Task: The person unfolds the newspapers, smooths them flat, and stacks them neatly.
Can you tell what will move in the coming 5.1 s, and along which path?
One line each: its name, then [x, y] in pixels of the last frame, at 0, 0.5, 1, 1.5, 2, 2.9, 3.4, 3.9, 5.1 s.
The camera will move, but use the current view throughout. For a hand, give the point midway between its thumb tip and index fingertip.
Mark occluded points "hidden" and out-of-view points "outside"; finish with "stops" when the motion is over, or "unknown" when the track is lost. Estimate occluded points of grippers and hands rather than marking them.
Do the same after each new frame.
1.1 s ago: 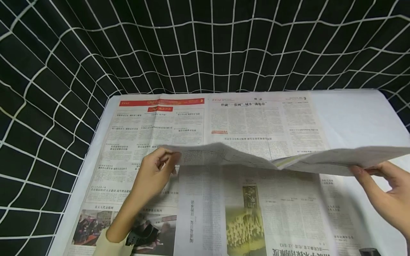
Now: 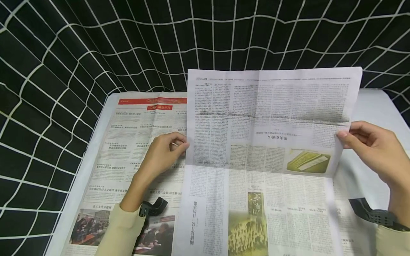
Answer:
left hand: [199, 143] [201, 141] [204, 141] [205, 145] [206, 147] [238, 163] [287, 172] [310, 175] [310, 174]
right hand: [334, 132] [320, 140] [319, 144] [320, 150] [320, 154] [325, 167] [318, 170] [314, 168] [313, 167]

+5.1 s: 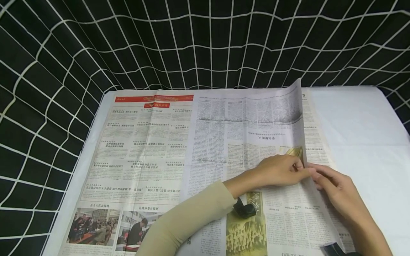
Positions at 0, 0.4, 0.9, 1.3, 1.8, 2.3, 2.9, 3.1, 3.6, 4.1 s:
black-and-white newspaper sheet with yellow pictures: [253, 166] [252, 166] [252, 166] [251, 166] [257, 170] [246, 172] [231, 170] [227, 170] [216, 170] [214, 168]
left hand: [307, 170] [307, 170] [308, 169] [295, 166] [262, 146] [201, 150] [154, 154] [144, 156] [125, 154] [107, 150]
right hand: [309, 164] [309, 164] [313, 162] [316, 166] [316, 168] [322, 169] [326, 162] [328, 161] [337, 161] [343, 162]

